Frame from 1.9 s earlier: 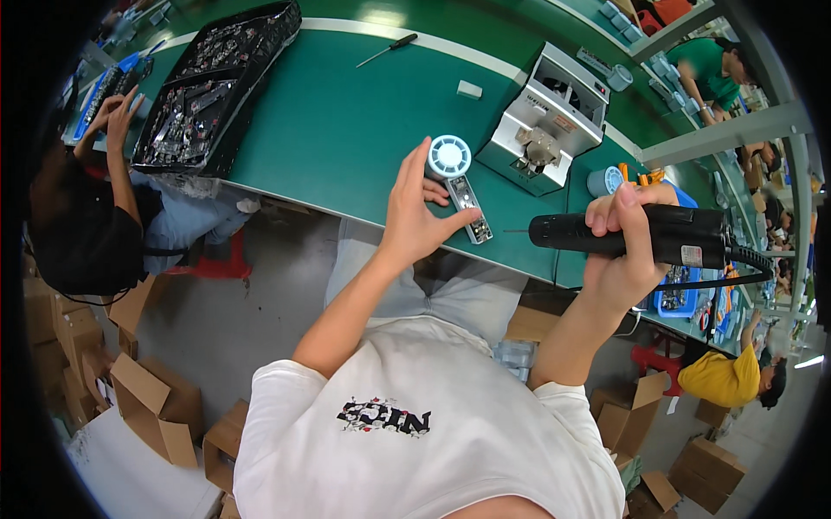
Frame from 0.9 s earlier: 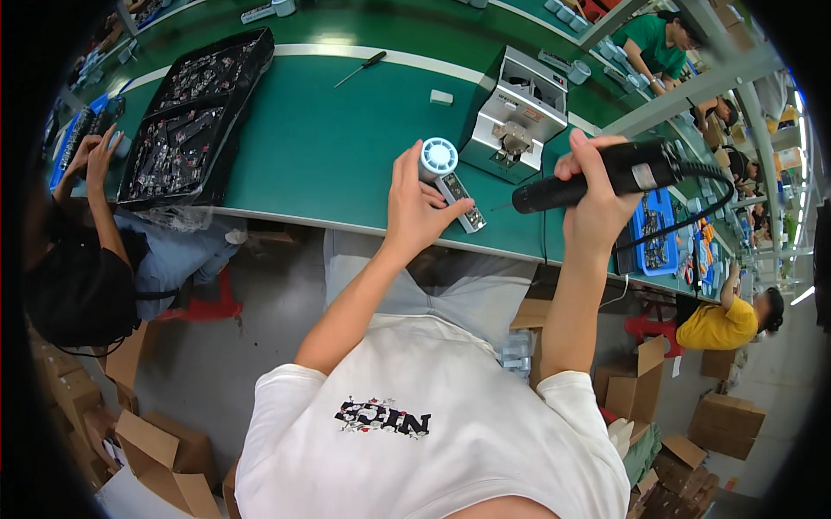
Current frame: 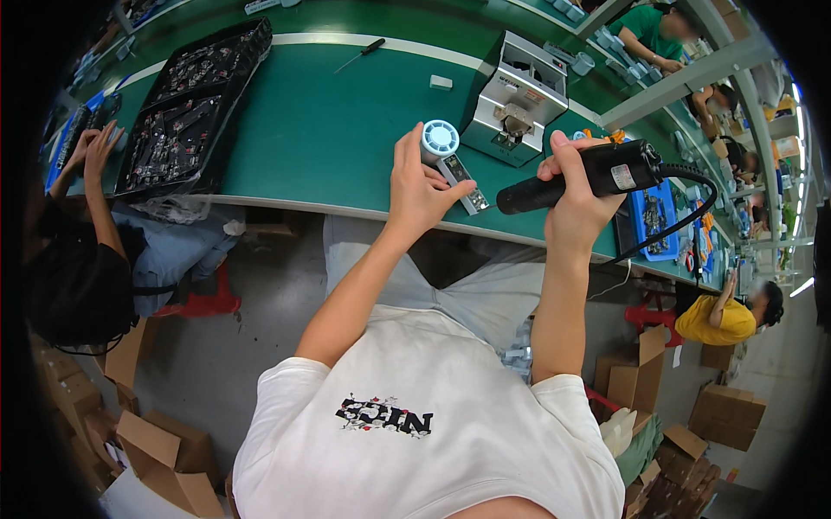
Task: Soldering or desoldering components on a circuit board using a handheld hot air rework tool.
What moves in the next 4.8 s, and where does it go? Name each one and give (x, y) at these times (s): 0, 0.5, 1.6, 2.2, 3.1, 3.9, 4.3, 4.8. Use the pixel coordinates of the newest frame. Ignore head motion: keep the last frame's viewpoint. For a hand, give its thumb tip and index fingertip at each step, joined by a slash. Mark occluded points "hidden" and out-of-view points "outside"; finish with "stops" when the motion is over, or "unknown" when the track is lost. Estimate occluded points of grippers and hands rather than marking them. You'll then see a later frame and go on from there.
black electric screwdriver: (580, 178) (584, 175) (578, 184) (572, 190) (601, 74) (609, 178) (597, 176) (586, 162)
right hand: (556, 135)/(570, 147) (559, 134)/(572, 146) (538, 176)/(564, 174) (524, 199)/(548, 182) (573, 37)/(580, 50) (597, 140)/(611, 148) (581, 137)/(594, 146) (550, 130)/(571, 137)

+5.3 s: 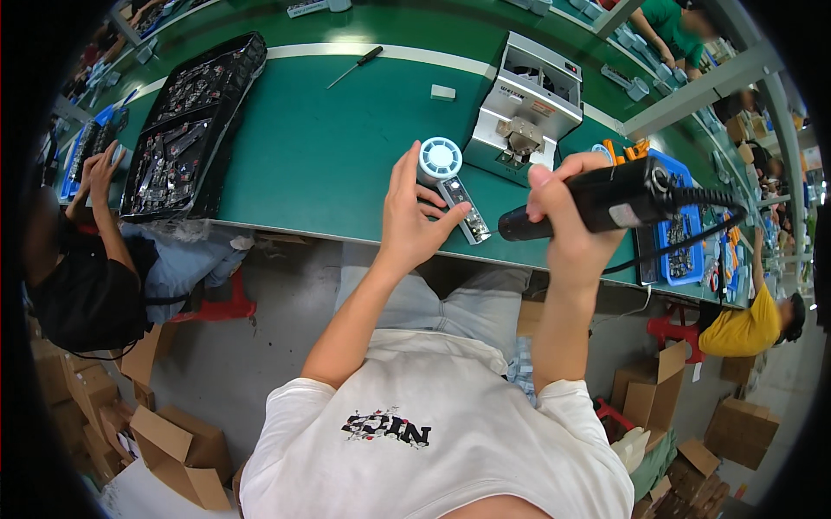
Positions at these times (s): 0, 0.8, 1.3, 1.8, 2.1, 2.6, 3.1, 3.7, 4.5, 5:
black electric screwdriver: (584, 204) (601, 96) (563, 117) (538, 115) (530, 113) (512, 113) (610, 242) (560, 258) (574, 267) (582, 264)
right hand: (539, 166)/(567, 170) (554, 54)/(573, 69) (516, 67)/(530, 86) (481, 75)/(498, 93) (470, 80)/(489, 94) (443, 100)/(462, 112) (586, 212)/(597, 222) (540, 238)/(553, 248) (553, 274)/(556, 261) (563, 272)/(560, 257)

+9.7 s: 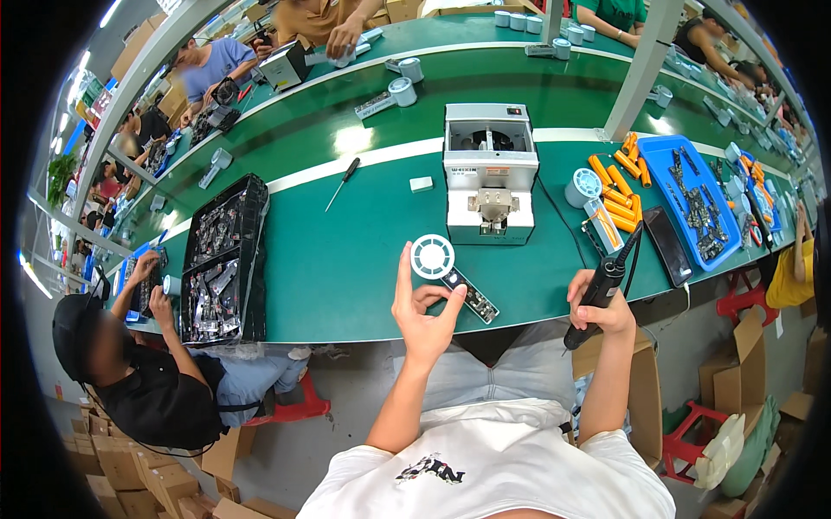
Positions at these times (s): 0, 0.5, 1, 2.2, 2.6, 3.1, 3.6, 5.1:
black electric screwdriver: (595, 302) (595, 302) (595, 301) (594, 301) (594, 301) (612, 283) (599, 298) (601, 298)
light blue handheld fan with open handle: (451, 276) (451, 276) (450, 277) (384, 167) (402, 172) stops
left hand: (461, 287)/(409, 247) (461, 287)/(407, 246) (461, 287)/(407, 246) (385, 172)/(395, 141) (402, 185)/(411, 142) (537, 425)/(556, 432) (431, 492)/(437, 495) (388, 315)/(433, 291)

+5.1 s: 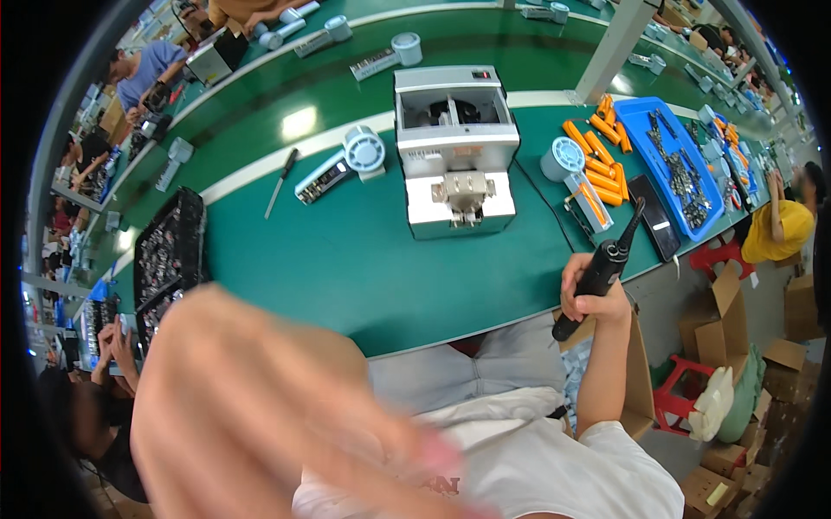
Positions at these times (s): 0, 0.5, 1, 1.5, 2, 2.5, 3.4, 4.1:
black electric screwdriver: (591, 287) (584, 287) (576, 278) (577, 286) (616, 279) (716, 156) (586, 79) (516, 93)
light blue handheld fan with open handle: (391, 57) (390, 63) (336, 25) (482, 294) (500, 281) stops
left hand: (350, 428)/(409, 405) (370, 81)/(360, 71) (324, 62)/(305, 73) (452, 310)/(443, 293) (474, 288)/(471, 272) (332, 192)/(320, 157) (336, 190)/(330, 158) (433, 297)/(435, 288)
right hand: (577, 304)/(567, 284) (555, 296)/(555, 285) (549, 280)/(550, 271) (558, 280)/(556, 266) (591, 260)/(597, 255) (725, 83)/(718, 90) (544, 20)/(533, 23) (413, 103)/(460, 113)

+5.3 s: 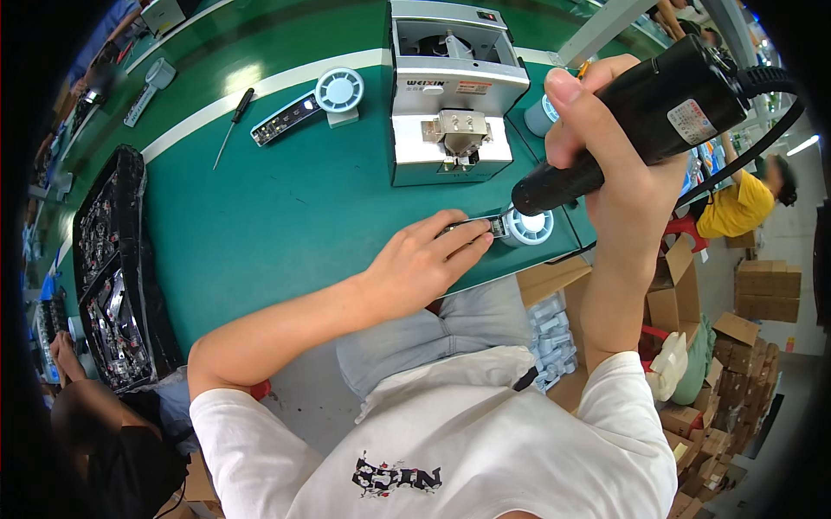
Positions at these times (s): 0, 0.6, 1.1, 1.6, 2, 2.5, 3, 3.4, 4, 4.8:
black electric screwdriver: (630, 130) (624, 126) (614, 120) (615, 113) (576, 35) (571, 30) (575, 123) (522, 153) (499, 153) (489, 145)
light blue handheld fan with open handle: (497, 226) (499, 225) (500, 224) (497, 224) (497, 212) (494, 212) (492, 216) (474, 223) stops
left hand: (454, 261)/(483, 237) (450, 258)/(485, 234) (456, 254)/(485, 233) (456, 251)/(477, 235) (456, 239)/(466, 218) (462, 238)/(452, 202) (457, 241)/(453, 189) (449, 236)/(452, 189) (446, 238)/(454, 196) (449, 237)/(454, 200)
right hand: (549, 86)/(577, 89) (550, 82)/(579, 86) (541, 89)/(569, 93) (566, 61)/(577, 64) outside outside (516, 55)/(543, 61) (422, 112)/(477, 110) (391, 131)/(442, 110) (363, 168)/(416, 147)

